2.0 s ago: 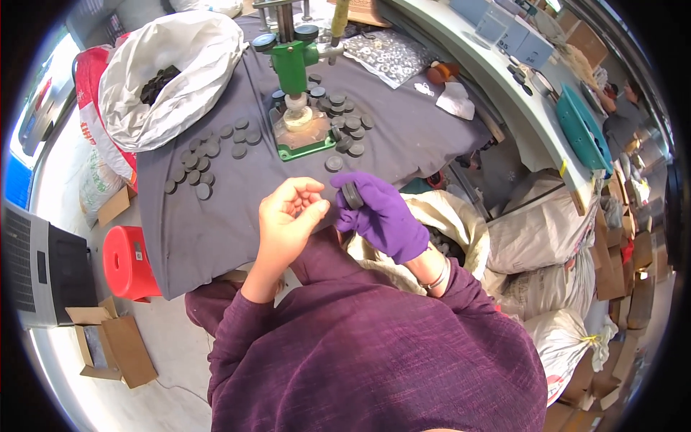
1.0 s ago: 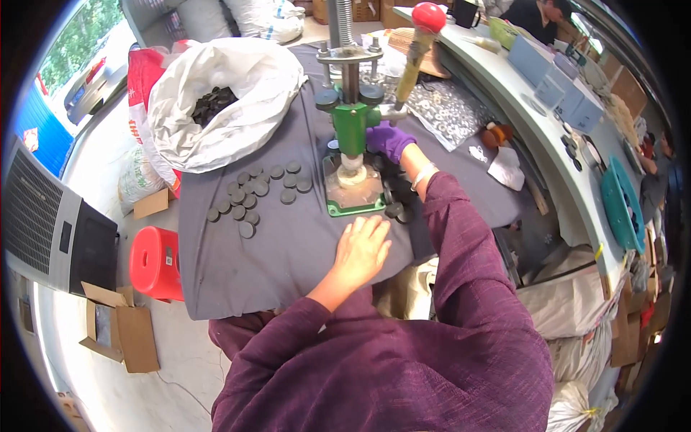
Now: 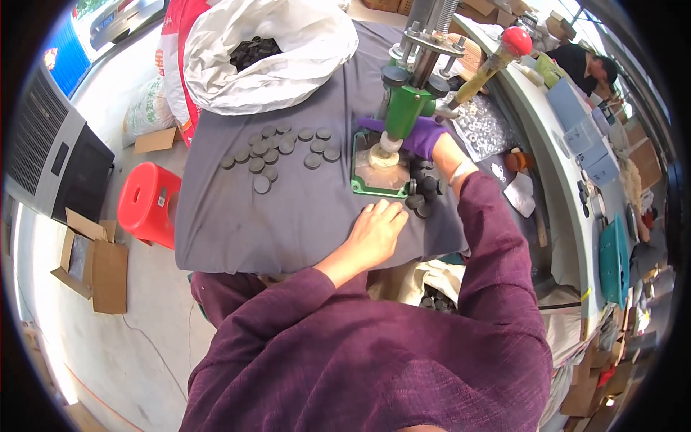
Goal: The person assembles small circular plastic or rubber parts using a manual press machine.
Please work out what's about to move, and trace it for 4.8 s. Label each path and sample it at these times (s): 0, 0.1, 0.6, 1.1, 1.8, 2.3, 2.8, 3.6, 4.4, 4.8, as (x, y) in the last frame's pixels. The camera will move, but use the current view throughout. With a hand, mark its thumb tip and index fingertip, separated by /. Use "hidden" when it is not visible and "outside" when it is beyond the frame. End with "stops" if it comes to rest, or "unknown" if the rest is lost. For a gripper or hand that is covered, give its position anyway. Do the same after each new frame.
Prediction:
cream sack of black discs: (421, 288) (421, 288) (421, 288) (421, 288) (421, 288) (421, 288) (421, 288) (421, 288) (421, 288) (442, 322)
bunch of black discs: (423, 194) (423, 194) (423, 194) (423, 194) (433, 202) (436, 204) hidden hidden hidden hidden
bunch of black discs: (417, 164) (417, 164) (418, 146) (410, 159) (431, 177) (446, 195) (446, 195) (446, 195) (443, 224) hidden
right hand: (388, 135)/(389, 135) (387, 130)/(388, 131) (419, 126)/(415, 114) (397, 131)/(393, 128) (427, 161)/(420, 148) (437, 180)/(430, 172) (473, 271)/(472, 257) (420, 127)/(418, 119) (425, 202)/(421, 191) (483, 304)/(482, 297)

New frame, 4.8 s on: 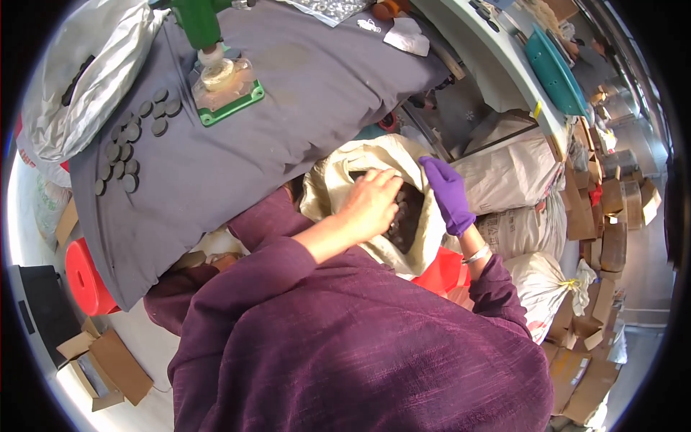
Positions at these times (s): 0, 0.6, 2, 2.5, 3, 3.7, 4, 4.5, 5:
press lever with red knob: outside outside outside outside outside outside outside (269, 12) outside
cream sack of black discs: (383, 205) (333, 222) (333, 222) (360, 215) (359, 198) stops
black disc: (173, 107) (173, 107) (173, 107) (173, 107) (180, 104) (213, 76) (219, 71) hidden hidden
black disc: (160, 95) (160, 95) (160, 95) (160, 95) (160, 95) (160, 95) (160, 95) (171, 89) (183, 83)
left hand: (393, 207)/(397, 182) (248, 162)/(248, 156) (129, 142)/(108, 148) (158, 131)/(133, 126) (183, 116)/(179, 99) (228, 83)/(215, 73) (240, 76)/(224, 66) (172, 92)/(165, 82) (188, 93)/(176, 76)
right hand: (425, 165)/(421, 159) (248, 66)/(235, 56) (351, 118)/(346, 104) (348, 169)/(348, 159) (276, 48)/(279, 25) unknown

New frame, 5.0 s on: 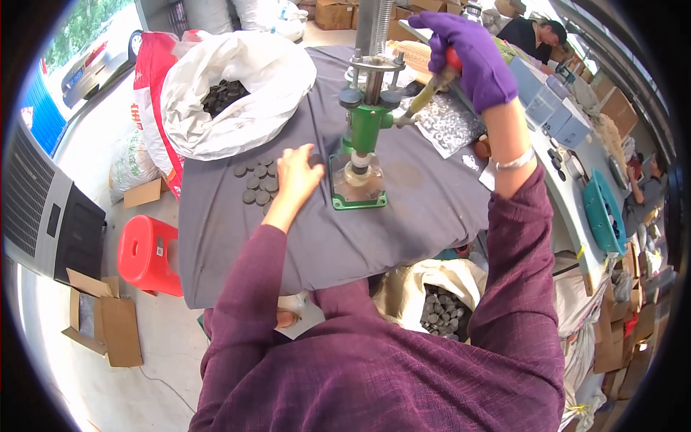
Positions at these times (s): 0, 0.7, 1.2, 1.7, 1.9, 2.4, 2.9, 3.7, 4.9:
press lever with red knob: (431, 89) (420, 120) (421, 139) (428, 86) (426, 86) (419, 117) (412, 136) (427, 102) (423, 96)
black disc: (316, 161) (349, 166) hidden hidden hidden hidden hidden hidden hidden
shiny dark disc: (276, 175) (276, 175) (296, 171) (320, 168) (345, 169) (350, 166) hidden hidden hidden
black disc: (293, 175) (293, 175) (293, 175) (293, 175) (293, 175) (293, 175) (316, 172) (353, 167) hidden
black disc: (291, 190) (291, 190) (291, 190) (291, 190) (291, 190) (291, 190) (291, 190) (291, 190) (316, 178)
left hand: (316, 169)/(309, 150) (356, 172)/(335, 140) (282, 177)/(279, 167) (320, 177)/(316, 162) (348, 179)/(341, 155) (357, 173)/(340, 138) (298, 164)/(293, 155) (353, 172)/(337, 142) (319, 183)/(312, 170)
right hand: (427, 19)/(412, 19) (442, 94)/(428, 79) (432, 136)/(418, 123) (419, 17)/(410, 24) (419, 16)/(409, 23) (445, 78)/(424, 67) (425, 155)/(414, 142) (436, 45)/(413, 37) (427, 32)/(407, 33)

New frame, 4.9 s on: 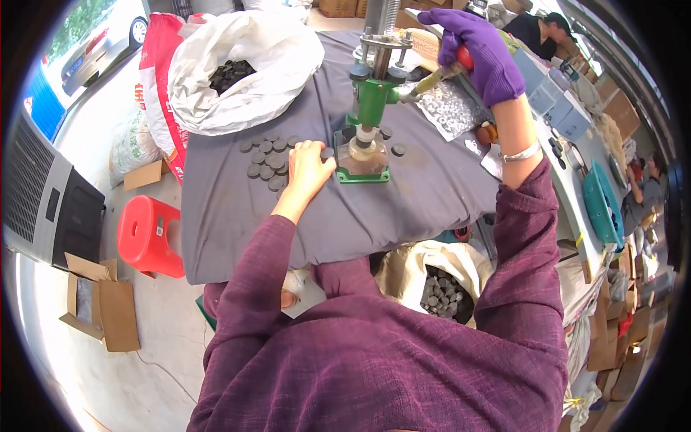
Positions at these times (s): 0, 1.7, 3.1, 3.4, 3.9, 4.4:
press lever with red knob: (436, 78) (446, 84) (422, 112) (431, 84) (439, 80) (439, 84)
left hand: (329, 159)/(322, 147) (303, 154)/(301, 147) (340, 123)/(339, 114) (355, 110)/(358, 111) (360, 118)/(368, 121) (348, 136)/(347, 129)
right hand: (443, 19)/(424, 19) (450, 35)/(431, 25) (432, 126)/(424, 112) (443, 35)/(428, 31) (432, 32)/(430, 20) (457, 29)/(438, 18)

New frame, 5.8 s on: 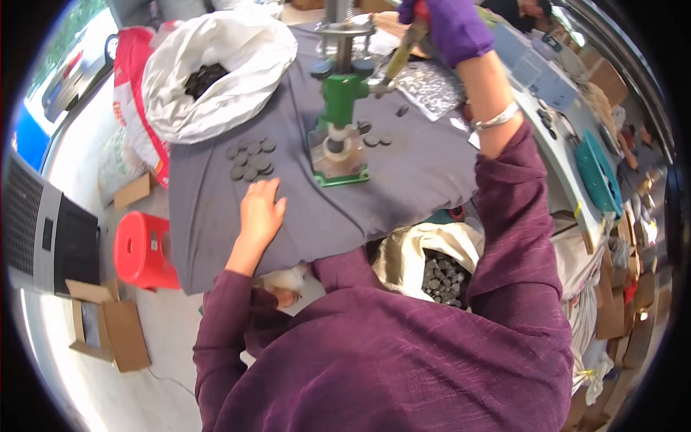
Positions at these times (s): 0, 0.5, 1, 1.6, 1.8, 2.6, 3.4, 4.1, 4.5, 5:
press lever with red knob: (403, 52) (399, 58) (402, 68) (398, 61) (405, 78) (400, 91) (403, 73) (390, 107) (397, 83) (399, 83)
black disc: (249, 174) (249, 174) (249, 174) (249, 174) (249, 174) hidden (334, 144) hidden hidden hidden
black disc: hidden (260, 163) (260, 163) (260, 163) (260, 163) (260, 163) (260, 163) hidden hidden (331, 144)
left hand: (278, 205)/(272, 185) (336, 155)/(317, 120) (339, 151)/(319, 120) (337, 151)/(318, 119) (343, 150)/(315, 118) (268, 187)/(262, 177) (339, 150)/(319, 120) (270, 158)/(264, 146) (280, 164)/(273, 145) (337, 150)/(314, 120)
right hand: outside outside outside outside (419, 16)/(402, 16) (417, 56)/(396, 47) (411, 3)/(389, 5) (397, 134)/(386, 119) (415, 28)/(387, 22) (413, 29)/(394, 26)

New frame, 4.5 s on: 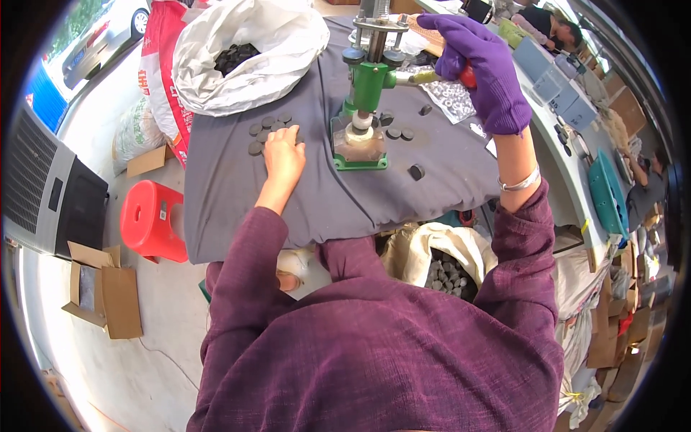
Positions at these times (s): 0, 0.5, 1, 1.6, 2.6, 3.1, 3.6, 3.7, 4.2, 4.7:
press lever with red knob: (430, 77) (432, 77) (422, 113) (434, 77) (424, 112) (429, 79) (432, 72) (433, 75) (422, 112) (418, 98)
black disc: (292, 146) (292, 146) (292, 146) (320, 144) hidden hidden hidden hidden hidden hidden
black disc: (270, 148) (270, 148) (270, 148) (270, 148) (270, 148) (292, 158) (352, 131) (358, 130) (356, 129) hidden
left hand: (304, 145)/(299, 125) (362, 138)/(342, 106) (360, 135)/(340, 108) (325, 151)/(314, 123) (350, 134)/(330, 104) (291, 165)/(291, 151) (355, 141)/(340, 107) (361, 138)/(342, 104) (361, 135)/(341, 106) (309, 149)/(302, 132)
right hand: (452, 29)/(426, 20) (450, 29)/(432, 24) (414, 155)/(408, 139) (450, 30)/(430, 23) (414, 156)/(408, 142) (451, 39)/(429, 29) (448, 17)/(430, 15) (448, 24)/(431, 22) (419, 149)/(413, 132) (429, 112)/(419, 96)

